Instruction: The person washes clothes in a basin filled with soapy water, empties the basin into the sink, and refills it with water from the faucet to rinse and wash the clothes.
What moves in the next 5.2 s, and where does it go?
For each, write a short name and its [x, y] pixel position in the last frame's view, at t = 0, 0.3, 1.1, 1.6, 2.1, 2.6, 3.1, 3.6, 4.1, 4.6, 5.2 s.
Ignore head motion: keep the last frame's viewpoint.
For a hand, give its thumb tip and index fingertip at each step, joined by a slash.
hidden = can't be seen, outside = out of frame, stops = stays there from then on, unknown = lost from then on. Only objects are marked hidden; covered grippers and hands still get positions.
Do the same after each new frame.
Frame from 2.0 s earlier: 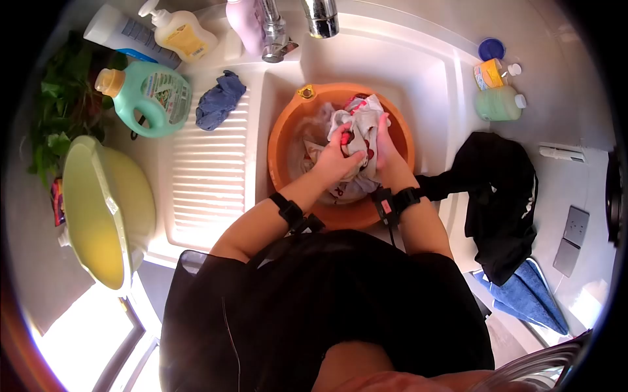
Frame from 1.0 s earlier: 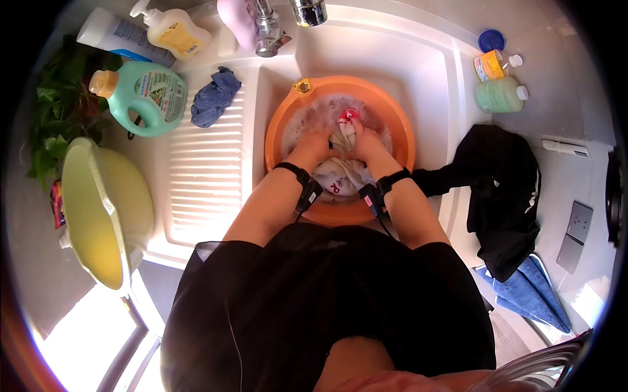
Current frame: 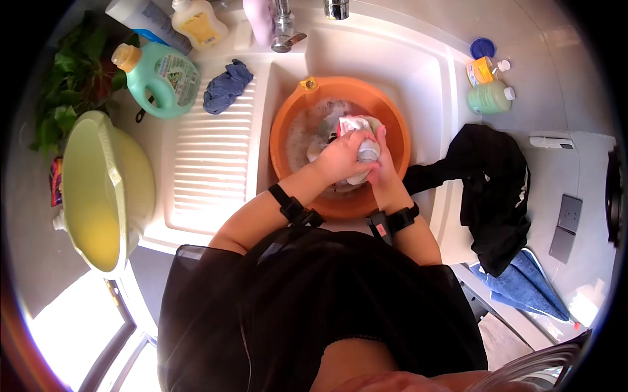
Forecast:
white cartoon-print shirt: [355, 147] [352, 154] [383, 158] [408, 145] [439, 133] [407, 140] [364, 150] [340, 149] [352, 132] [343, 149] [339, 151]
left hand: [373, 166]/[370, 137] [372, 144]/[365, 138] [352, 170]/[357, 139] [369, 175]/[357, 132] [373, 179]/[373, 159] [349, 176]/[343, 165] [349, 156]/[340, 123] [333, 149]/[337, 114] [364, 147]/[358, 114] [335, 123]/[331, 115] [331, 138]/[338, 109]
right hand: [384, 127]/[358, 123] [367, 133]/[356, 130] [414, 163]/[417, 137] [462, 140]/[442, 117] [515, 127]/[487, 85] [460, 135]/[454, 115] [380, 146]/[387, 126] [348, 146]/[360, 114] [371, 105]/[350, 108] [361, 136]/[365, 127] [347, 140]/[358, 108]

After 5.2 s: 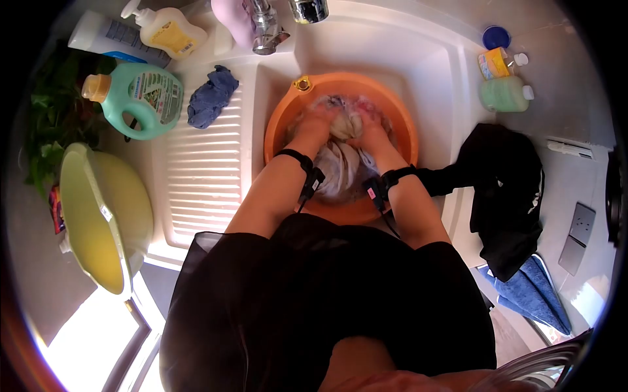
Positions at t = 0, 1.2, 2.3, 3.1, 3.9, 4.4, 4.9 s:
white cartoon-print shirt: [341, 152] [345, 143] [355, 151] [352, 184] [410, 113] [351, 178] [376, 184]
left hand: [332, 138]/[338, 107] [320, 129]/[313, 115] [372, 159]/[366, 133] [360, 205]/[343, 111] [499, 238]/[466, 109] [307, 182]/[283, 154] [389, 208]/[373, 160]
right hand: [349, 140]/[359, 105] [383, 124]/[392, 114] [376, 118]/[350, 117] [377, 172]/[382, 146] [349, 165]/[367, 134] [398, 162]/[397, 151] [410, 162]/[408, 141]

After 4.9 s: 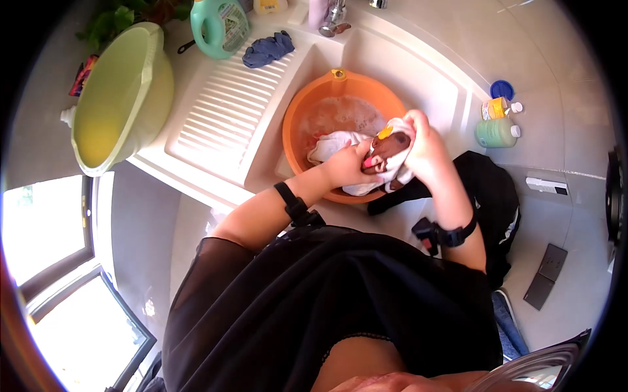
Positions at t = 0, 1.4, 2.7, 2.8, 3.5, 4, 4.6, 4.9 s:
white cartoon-print shirt: [373, 155] [354, 134] [343, 132] [347, 134] [360, 139] [357, 145] [350, 145] [349, 148]
left hand: [377, 184]/[375, 142] [329, 128]/[332, 102] [321, 130]/[313, 120] [334, 133]/[327, 105] [378, 139]/[388, 114] [373, 131]/[367, 125] [344, 132]/[350, 100] [345, 133]/[354, 107]
right hand: [406, 139]/[409, 121] [349, 157]/[355, 141] [364, 119]/[364, 118] [371, 122]/[373, 125] [400, 108]/[374, 108] [376, 106]/[364, 111] [363, 135]/[376, 117] [364, 137]/[367, 120]

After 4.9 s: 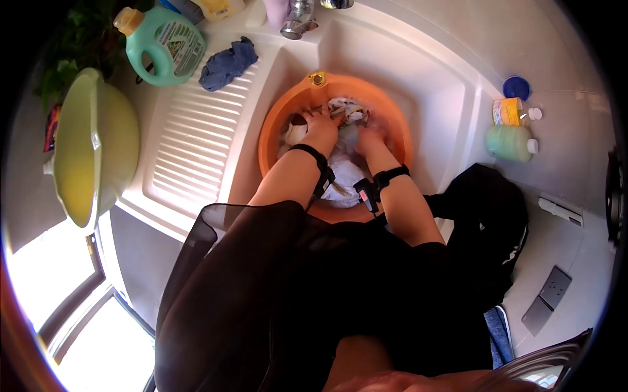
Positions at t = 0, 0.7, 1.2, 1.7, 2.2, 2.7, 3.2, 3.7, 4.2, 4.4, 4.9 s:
white cartoon-print shirt: [341, 157] [340, 181] [338, 184] [333, 174] [334, 168] [347, 178] [339, 193] [339, 242] [330, 181] [329, 168] [326, 149]
pale blue patterned garment: hidden [351, 145] [351, 145] [367, 137] [337, 133] [350, 131] [357, 158] [453, 217] [378, 229] [344, 178] [349, 198]
left hand: [333, 142]/[341, 110] [370, 157]/[355, 135] [340, 129]/[337, 127] [288, 141]/[286, 132] [323, 149]/[330, 116] [352, 154]/[350, 114] [352, 130]/[346, 123] [364, 145]/[480, 88] [338, 139]/[413, 48] [307, 152]/[328, 124] [311, 147]/[313, 135]
right hand: [357, 142]/[359, 120] [361, 114]/[347, 115] [372, 122]/[371, 110] [396, 131]/[396, 114] [343, 158]/[352, 123] [352, 122]/[346, 114] [357, 145]/[354, 123] [540, 155]/[571, 97] [520, 174]/[546, 133] [412, 169]/[406, 157] [350, 152]/[360, 134]

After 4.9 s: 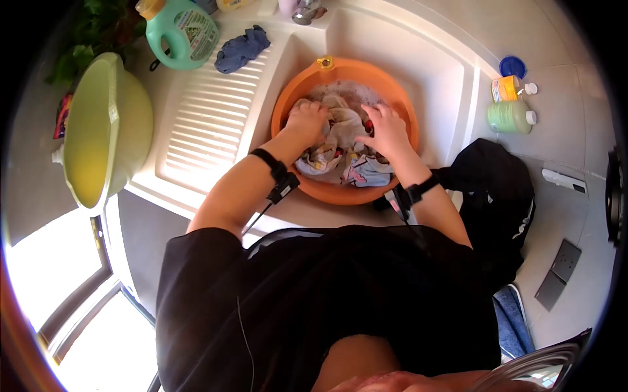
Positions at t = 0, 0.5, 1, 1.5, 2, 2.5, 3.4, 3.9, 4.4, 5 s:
white cartoon-print shirt: [336, 127] [351, 140] [346, 126] [346, 130] [356, 120] [348, 130] [354, 127] [359, 129] [363, 131] [346, 130]
left hand: [321, 127]/[322, 116] [311, 147]/[324, 129] [345, 128]/[346, 95] [343, 115]/[333, 87] [377, 128]/[364, 99] [328, 106]/[319, 103] [350, 104]/[335, 83] [382, 140]/[371, 108] [350, 97]/[337, 86] [337, 144]/[340, 106]
right hand: [359, 128]/[368, 111] [407, 150]/[409, 148] [354, 121]/[364, 87] [354, 116]/[358, 97] [375, 89]/[352, 93] [371, 115]/[382, 101] [364, 95]/[361, 97] [379, 96]/[355, 105] [377, 115]/[391, 104] [348, 136]/[362, 105]

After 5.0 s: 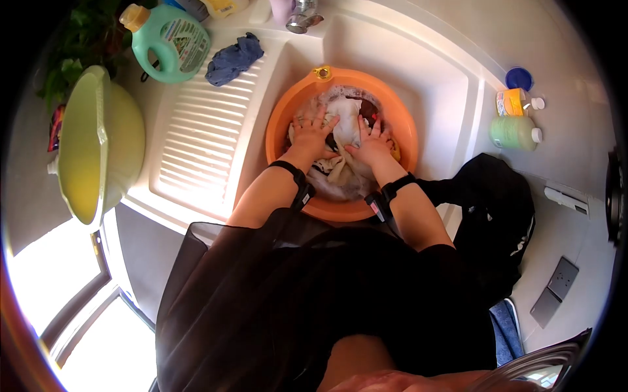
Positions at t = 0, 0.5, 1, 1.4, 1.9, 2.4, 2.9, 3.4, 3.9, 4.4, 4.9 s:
white cartoon-print shirt: [343, 142] [346, 141] [357, 136] [350, 156] [337, 137] [345, 144] [357, 136] [355, 151] [348, 147] [343, 147] [346, 136]
left hand: [334, 157]/[338, 118] [332, 123]/[323, 96] [375, 157]/[371, 121] [350, 126]/[346, 128] [345, 152]/[354, 112] [351, 122]/[350, 103] [381, 158]/[380, 120] [366, 124]/[357, 124] [321, 168]/[332, 143] [335, 146]/[345, 109] [339, 119]/[338, 100]
right hand: [346, 149]/[360, 116] [355, 127]/[365, 110] [383, 107]/[356, 112] [362, 137]/[352, 132] [362, 158]/[374, 118] [359, 138]/[366, 113] [399, 108]/[365, 112] [369, 120]/[360, 119] [391, 157]/[389, 151] [352, 150]/[372, 123] [356, 119]/[363, 113]

